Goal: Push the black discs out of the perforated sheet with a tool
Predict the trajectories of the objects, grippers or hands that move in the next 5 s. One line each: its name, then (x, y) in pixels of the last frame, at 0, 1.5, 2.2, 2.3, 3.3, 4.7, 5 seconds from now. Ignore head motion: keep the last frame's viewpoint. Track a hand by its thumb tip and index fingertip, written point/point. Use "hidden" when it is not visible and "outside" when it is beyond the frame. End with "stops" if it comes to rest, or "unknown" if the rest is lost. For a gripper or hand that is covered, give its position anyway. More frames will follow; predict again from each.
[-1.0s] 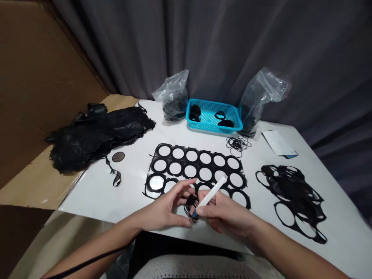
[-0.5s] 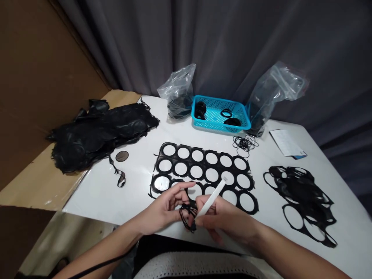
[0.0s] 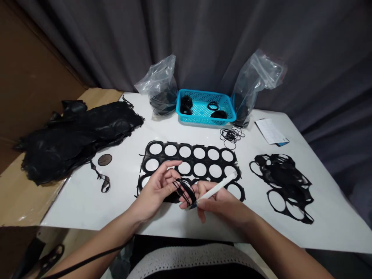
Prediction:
white pen-like tool: (216, 189) (216, 108) (215, 86) (216, 84) (185, 103) (165, 144) (166, 145)
bunch of black rubber rings: (185, 191) (194, 123) (208, 103) (205, 101) (181, 107) hidden hidden
left hand: (181, 180)/(181, 163) (162, 147)/(162, 144) (143, 139)/(144, 137) (144, 139)/(145, 138) (145, 140)/(147, 139) (154, 171)/(154, 160) (154, 171)/(154, 160)
right hand: (198, 202)/(206, 204) (196, 122)/(206, 121) (204, 99)/(209, 96) (202, 99)/(209, 95) (182, 113)/(182, 113) (154, 153)/(156, 154) (154, 153)/(158, 154)

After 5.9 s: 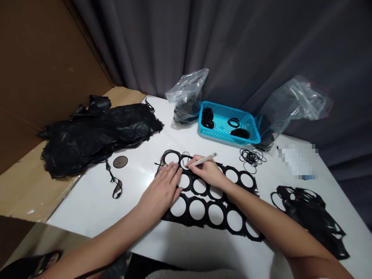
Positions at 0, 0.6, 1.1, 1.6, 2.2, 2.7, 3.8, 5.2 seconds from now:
white pen-like tool: (203, 160) (202, 162) (208, 152) (229, 158) (218, 165) (218, 169) (235, 168) (250, 173)
thin black rubber ring: (185, 158) (186, 160) (195, 148) (214, 156) hidden hidden hidden hidden
left hand: (181, 186)/(182, 170) (184, 188)/(183, 173) (182, 188)/(183, 172) (182, 180)/(184, 171) (194, 189)/(197, 173) (193, 189)/(197, 174) (207, 190)/(213, 176) (219, 192)/(225, 178)
right hand: (190, 166)/(190, 169) (188, 167)/(189, 170) (203, 152)/(199, 153) (215, 158)/(213, 162) (203, 169)/(204, 173) (204, 169)/(206, 175) (221, 171)/(221, 175) (234, 174)/(233, 176)

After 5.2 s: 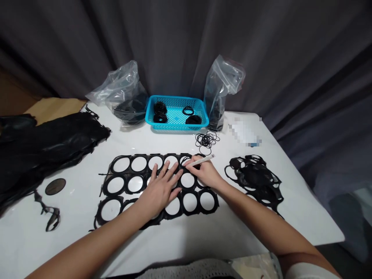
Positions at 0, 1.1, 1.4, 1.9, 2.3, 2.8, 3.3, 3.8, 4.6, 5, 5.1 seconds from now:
white pen-like tool: (200, 161) (223, 152) (216, 159) (214, 160) (207, 172) (222, 131) (242, 131) (236, 133) (233, 175) (222, 180) (221, 181)
white paper slip: (245, 132) (245, 132) (245, 132) (245, 132) (245, 132) (245, 132) (240, 127) (237, 128) (246, 133) stops
left hand: (178, 187)/(182, 171) (190, 182)/(193, 168) (194, 185)/(196, 171) (193, 186)/(197, 171) (193, 185)/(197, 171) (190, 184)/(196, 170) (189, 183)/(196, 169) (191, 186)/(196, 170) (202, 203)/(202, 180) (198, 209)/(202, 187) (199, 209)/(202, 187)
right hand: (187, 166)/(187, 168) (207, 154)/(209, 158) (202, 162)/(205, 166) (200, 164)/(204, 168) (202, 165)/(197, 165) (209, 135)/(211, 139) (239, 128)/(244, 127) (234, 129)/(239, 128) (214, 168)/(208, 174) (204, 184)/(207, 186) (204, 185)/(207, 187)

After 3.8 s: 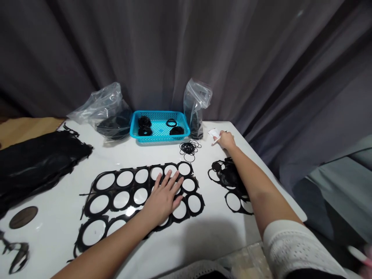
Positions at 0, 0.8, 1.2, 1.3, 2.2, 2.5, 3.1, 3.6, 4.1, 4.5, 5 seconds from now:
white pen-like tool: (216, 140) (215, 177) (206, 184) (206, 185) (207, 186) (200, 196) (215, 186) (219, 184) (210, 185) stops
left hand: (180, 195)/(184, 178) (191, 210)/(190, 187) (189, 217)/(190, 194) (189, 217)/(190, 194) (189, 217)/(190, 194) (188, 216)/(190, 194) (190, 216)/(194, 196) (190, 210)/(196, 194) (188, 214)/(193, 197) stops
right hand: (214, 137)/(219, 136) (197, 173)/(194, 180) (191, 190)/(194, 192) (191, 191)/(194, 193) (193, 190)/(196, 195) (191, 190)/(188, 191) (200, 192)/(199, 194) (203, 189)/(203, 190) (197, 190)/(200, 194) stops

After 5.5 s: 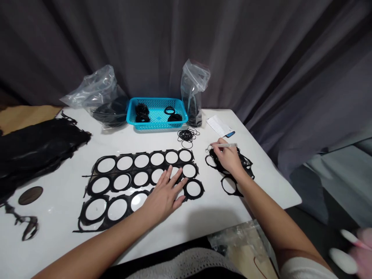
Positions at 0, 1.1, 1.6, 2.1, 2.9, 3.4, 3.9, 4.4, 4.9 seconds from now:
white pen-like tool: (223, 146) (201, 215) (199, 183) (193, 198) (206, 157) (189, 173) (188, 174) (185, 163) (203, 125)
left hand: (183, 195)/(188, 178) (181, 214)/(191, 199) (170, 222)/(176, 204) (168, 223)/(176, 205) (169, 220)/(175, 201) (169, 202)/(172, 186) (169, 202)/(172, 185) (168, 202)/(172, 186) (156, 201)/(158, 180)
right hand: (213, 145)/(212, 149) (198, 198)/(189, 195) (186, 188)/(184, 190) (179, 201)/(180, 207) (193, 159)/(195, 163) (176, 180)/(179, 183) (175, 178)/(178, 183) (182, 164)/(182, 170) (194, 128)/(195, 130)

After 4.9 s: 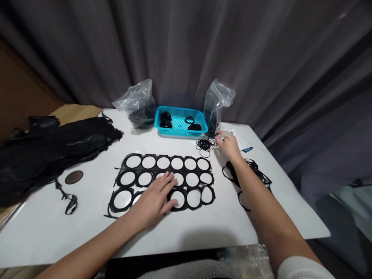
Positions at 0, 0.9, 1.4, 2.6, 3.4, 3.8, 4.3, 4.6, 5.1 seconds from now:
white pen-like tool: (224, 135) (187, 185) (216, 157) (189, 217) (177, 198) (176, 205) (175, 206) (167, 241) (219, 146)
left hand: (175, 200)/(178, 180) (169, 204)/(175, 187) (169, 204)/(174, 187) (166, 226)/(175, 212) (156, 237)/(159, 217) (155, 236)/(160, 217) (153, 236)/(161, 218) (150, 236)/(159, 217) (150, 236)/(158, 218)
right hand: (215, 137)/(216, 139) (176, 186)/(175, 190) (209, 154)/(208, 156) (185, 205)/(180, 205) (162, 208)/(163, 212) (162, 211)/(165, 218) (161, 211)/(165, 218) (162, 224)/(153, 223) (205, 147)/(209, 151)

